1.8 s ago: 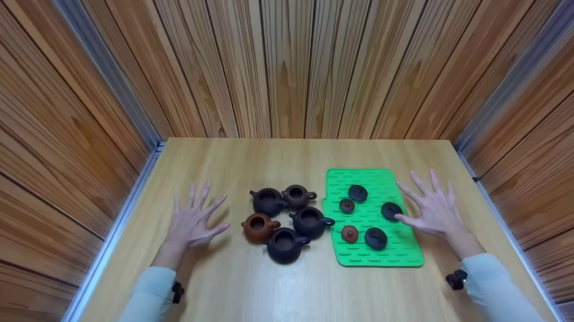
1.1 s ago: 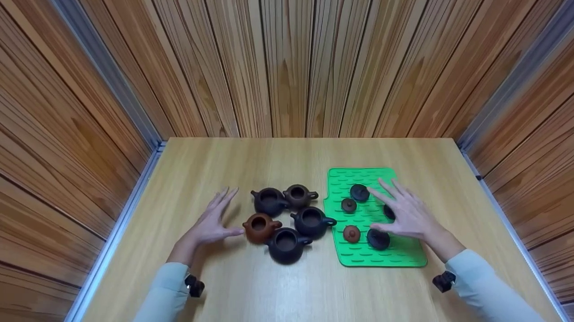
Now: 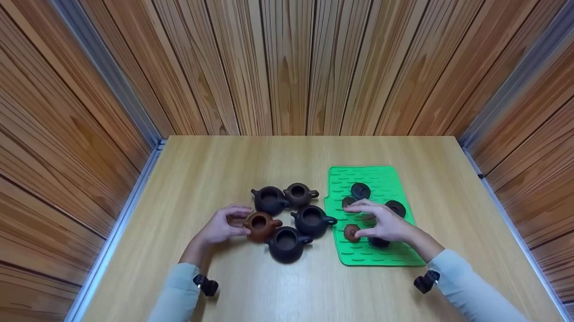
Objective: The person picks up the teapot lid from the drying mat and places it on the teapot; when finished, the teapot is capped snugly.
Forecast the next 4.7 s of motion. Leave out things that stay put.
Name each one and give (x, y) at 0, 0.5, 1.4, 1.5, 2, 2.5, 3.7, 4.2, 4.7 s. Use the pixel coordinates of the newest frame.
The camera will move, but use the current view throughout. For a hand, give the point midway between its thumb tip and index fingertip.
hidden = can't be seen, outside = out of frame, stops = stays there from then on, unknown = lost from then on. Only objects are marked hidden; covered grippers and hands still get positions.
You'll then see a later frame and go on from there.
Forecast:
reddish-brown teapot lid: (352, 233) (352, 233) (352, 233) (352, 233) (351, 232) (345, 224) (319, 215) (301, 211) (280, 209)
right hand: (354, 224) (355, 230) (355, 234) (355, 234) (354, 234) (347, 224) (320, 216) (303, 211) (282, 208)

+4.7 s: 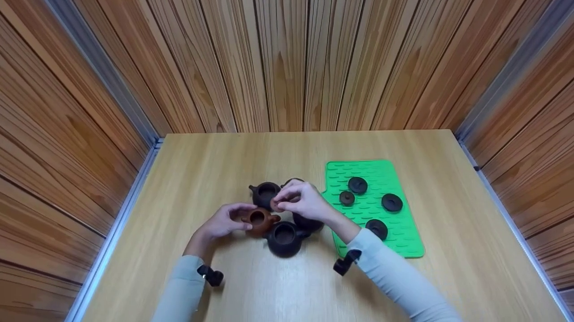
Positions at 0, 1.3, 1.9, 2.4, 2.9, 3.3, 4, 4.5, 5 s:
reddish-brown teapot lid: (278, 204) (257, 216) stops
left hand: (259, 217) (258, 217) (258, 217) (258, 216) (250, 200) (254, 188) (265, 188) (268, 190) (269, 191)
right hand: (280, 203) (260, 215) (259, 217) (261, 217) (264, 220) (266, 221) (267, 224) (269, 224) (275, 220)

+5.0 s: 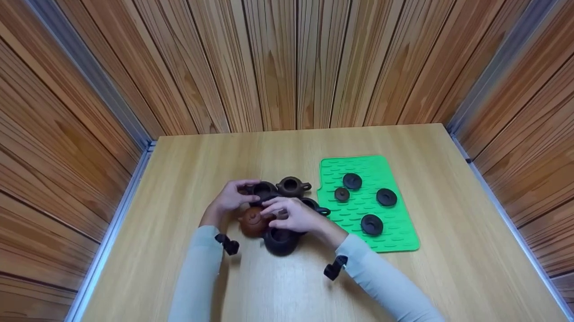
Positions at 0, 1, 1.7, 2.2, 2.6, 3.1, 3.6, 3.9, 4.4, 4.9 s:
right hand: (271, 219) (319, 191) (347, 174) (354, 172) (355, 177) (355, 183) (357, 184) (357, 183) (356, 179) (349, 179)

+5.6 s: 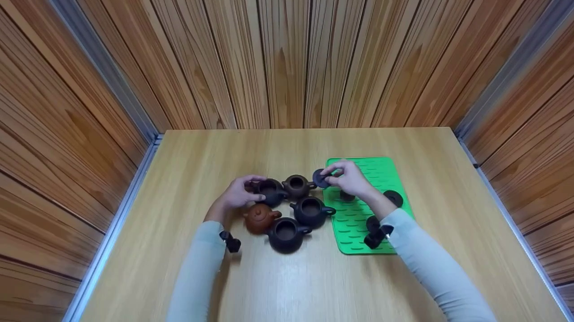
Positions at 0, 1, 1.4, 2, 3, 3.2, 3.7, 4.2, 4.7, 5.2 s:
black teapot lid: (322, 178) (281, 176) (272, 177) (269, 181) (269, 186) stops
right hand: (327, 179) (286, 176) (278, 179) (274, 181) (272, 187) (273, 187) (273, 188) (273, 188) (275, 186) (282, 186)

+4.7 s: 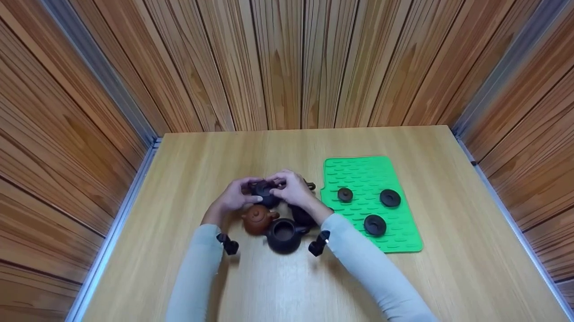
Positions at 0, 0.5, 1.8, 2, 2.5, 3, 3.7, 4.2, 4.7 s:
left hand: (266, 190) (267, 190) (275, 180) (280, 177) (292, 178) (297, 182) stops
right hand: (273, 187) (279, 187) (311, 185) (316, 185) (329, 183) (341, 184) (348, 192) stops

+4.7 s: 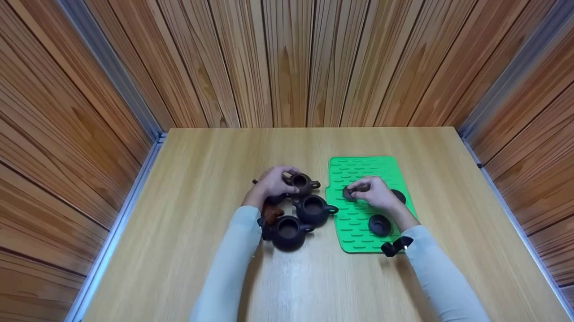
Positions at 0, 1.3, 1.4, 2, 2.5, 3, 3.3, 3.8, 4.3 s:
small dark brown teapot lid: (350, 193) (332, 185) (328, 184) (313, 180) (304, 178) (300, 179) stops
right hand: (353, 192) (335, 186) (332, 184) (317, 180) (309, 177) (305, 178) stops

